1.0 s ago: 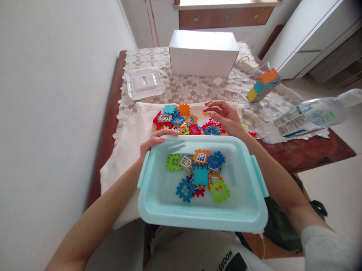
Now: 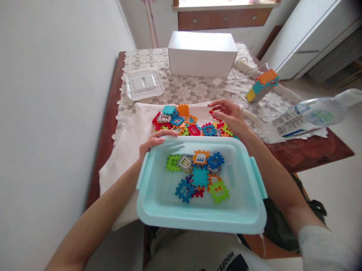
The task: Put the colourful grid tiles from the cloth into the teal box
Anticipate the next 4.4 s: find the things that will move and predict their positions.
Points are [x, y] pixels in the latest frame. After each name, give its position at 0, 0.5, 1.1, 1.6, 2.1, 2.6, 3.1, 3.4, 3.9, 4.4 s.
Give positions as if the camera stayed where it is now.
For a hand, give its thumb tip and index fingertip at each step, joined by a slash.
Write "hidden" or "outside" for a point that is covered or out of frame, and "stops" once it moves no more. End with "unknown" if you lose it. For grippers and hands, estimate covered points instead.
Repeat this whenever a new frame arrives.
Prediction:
teal plastic box: [201, 184] [201, 185] [200, 192] [200, 188] [200, 184] [199, 177] stops
orange and red grid tiles: [215, 114] [216, 175] stops
dark blue and red grid tiles: [209, 131] [206, 129] [208, 127] [207, 122] [199, 131] [214, 117] [163, 193] stops
orange and teal tiles: hidden hidden hidden hidden hidden hidden [195, 130] [195, 128] [194, 129] [203, 120]
right hand: [212, 113]/[209, 109] [199, 132]/[197, 121] [201, 132]/[202, 129] [200, 126]/[199, 122] [193, 138]/[194, 132] [222, 125]/[216, 120] [191, 135]/[188, 127] [192, 137]/[190, 133] [194, 135]/[190, 131] [215, 130]/[210, 122]

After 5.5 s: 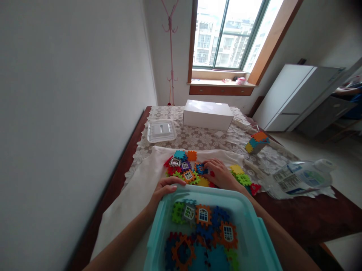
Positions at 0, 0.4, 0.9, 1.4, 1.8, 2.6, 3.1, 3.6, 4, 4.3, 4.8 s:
teal plastic box: [210, 233] [211, 235] [211, 238] [209, 236] [208, 235] [211, 247] [212, 231] [211, 228] stops
blue and orange tiles: [202, 169] [200, 168] [202, 169] [213, 163] [226, 238] stops
green and orange grid tiles: [189, 178] [189, 178] [189, 178] [189, 178] [189, 178] [198, 175] [224, 174] [201, 208] stops
purple and yellow tiles: hidden hidden hidden hidden hidden hidden hidden hidden hidden [216, 171] [221, 164]
right hand: [203, 174]/[202, 171] [203, 175]/[197, 168] [204, 174]/[202, 169] [216, 173]/[215, 166] [216, 168]/[209, 171] [202, 179]/[198, 174] [237, 175]/[220, 168] [206, 179]/[201, 178] [206, 183]/[203, 180] [209, 178]/[207, 173] [221, 159]/[224, 155]

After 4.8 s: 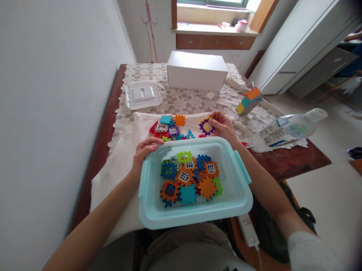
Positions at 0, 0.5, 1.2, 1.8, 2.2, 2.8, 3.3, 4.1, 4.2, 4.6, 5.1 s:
purple and yellow tiles: [207, 126] [212, 137] [213, 190] stops
light blue and red grid tiles: hidden hidden hidden [191, 138] [188, 138] [193, 137] [196, 125] [215, 131] [218, 133] [192, 176] [192, 176]
right hand: [207, 121]/[212, 118] [214, 129]/[212, 124] [219, 129]/[213, 137] [194, 144]/[190, 140] [193, 143]/[187, 137] [195, 147]/[187, 139] [197, 134]/[197, 125] [216, 135]/[216, 128] [221, 136]/[218, 130] [219, 136]/[205, 137] [199, 139]/[196, 129]

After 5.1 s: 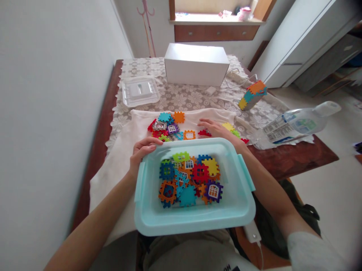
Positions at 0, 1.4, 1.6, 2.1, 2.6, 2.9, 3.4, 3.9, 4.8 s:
red and blue grid tiles: [205, 133] [205, 125] [205, 126] [209, 119] [212, 140] [213, 142] [220, 180] stops
red and orange window tiles: hidden hidden hidden hidden hidden hidden [220, 127] [194, 134] [192, 137]
right hand: [199, 137]/[195, 126] [205, 129]/[201, 121] [203, 127]/[203, 126] [209, 119]/[211, 114] [221, 134]/[213, 137] [224, 138]/[211, 140] [219, 124]/[212, 132] [192, 137]/[190, 133] [191, 144]/[189, 140]

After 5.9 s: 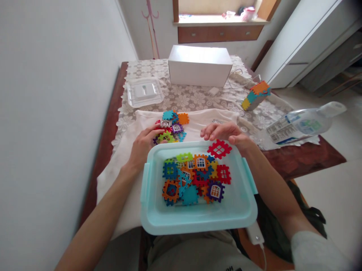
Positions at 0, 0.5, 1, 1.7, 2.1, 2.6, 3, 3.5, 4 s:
red and orange window tiles: [219, 149] [208, 167] stops
green and red grid tiles: [165, 137] [164, 137] [161, 134] [152, 139] [188, 170] stops
purple and red grid tiles: hidden hidden hidden hidden [159, 142] [161, 140] [161, 139] [150, 136] [142, 131]
grey window tile: hidden hidden [217, 124] [217, 122] [213, 125] [210, 128] [203, 132] [203, 129] [205, 124]
left hand: [166, 140]/[166, 131] [167, 140]/[166, 131] [162, 137]/[161, 129] [151, 140]/[147, 129] [155, 133]/[157, 131] [161, 144]/[165, 132] [162, 144]/[167, 132] [161, 137]/[156, 126] [140, 128]/[134, 119]
right hand: [230, 144]/[212, 141] [204, 127]/[202, 129] [211, 118]/[211, 118] [208, 121]/[208, 123] [204, 126]/[204, 125] [210, 137]/[205, 126] [203, 141]/[196, 132] [202, 133]/[197, 129] [205, 121]/[206, 122]

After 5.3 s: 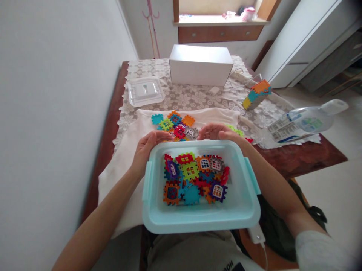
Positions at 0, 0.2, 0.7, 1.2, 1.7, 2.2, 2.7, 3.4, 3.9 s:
grey grid tiles: [192, 132] [192, 132] [197, 137] [209, 116] [215, 165] stops
orange and red tiles: hidden [189, 120] [189, 120] [189, 120] [189, 120] [189, 120] [193, 129] [200, 128] [199, 131]
left hand: [156, 133]/[166, 138] [169, 138]/[167, 129] [171, 148]/[174, 139] [166, 145]/[169, 137] [167, 159]/[172, 141] [168, 148]/[172, 137] [164, 147]/[171, 135] [166, 152]/[171, 139] [164, 147]/[168, 138]
right hand: [218, 133]/[201, 133] [197, 133]/[192, 126] [195, 143]/[189, 136] [211, 123]/[210, 117] [245, 133]/[219, 137] [194, 145]/[186, 131] [196, 143]/[189, 133] [200, 128]/[196, 126] [197, 135]/[195, 125]

